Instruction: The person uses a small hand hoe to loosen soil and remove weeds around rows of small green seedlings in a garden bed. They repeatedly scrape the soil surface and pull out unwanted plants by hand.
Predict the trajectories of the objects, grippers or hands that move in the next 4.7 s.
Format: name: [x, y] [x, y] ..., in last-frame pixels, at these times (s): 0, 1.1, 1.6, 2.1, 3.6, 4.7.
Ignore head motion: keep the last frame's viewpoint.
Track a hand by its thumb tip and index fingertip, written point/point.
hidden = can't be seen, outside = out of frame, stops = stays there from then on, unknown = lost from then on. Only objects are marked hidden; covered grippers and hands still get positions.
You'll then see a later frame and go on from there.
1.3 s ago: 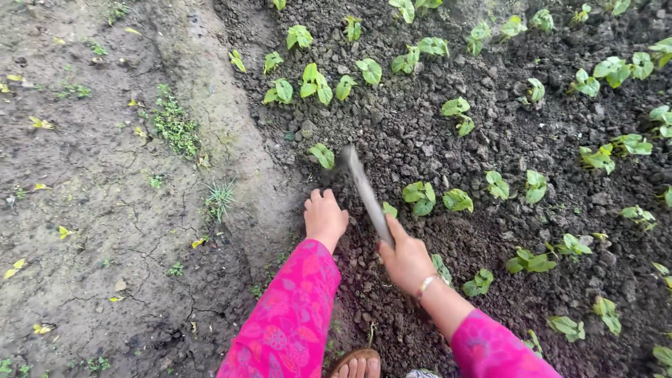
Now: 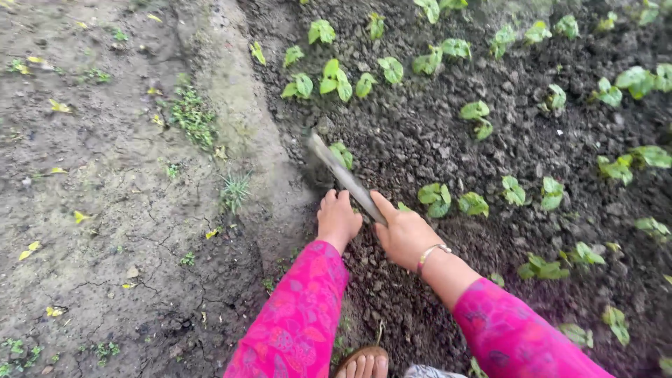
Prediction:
small hand hoe with wooden handle: [355, 188] [458, 197] [502, 195] [495, 205] [513, 168] [448, 173]
left hand: [358, 216]/[345, 196] [394, 213]/[399, 191] [409, 211]/[419, 192] [417, 209]/[425, 188] [408, 205]/[416, 183] [396, 203]/[393, 186]
right hand: [379, 226]/[375, 195] [456, 237]/[470, 208] [493, 229]/[512, 208] [484, 230]/[498, 214] [498, 204]/[520, 183] [445, 205]/[457, 179]

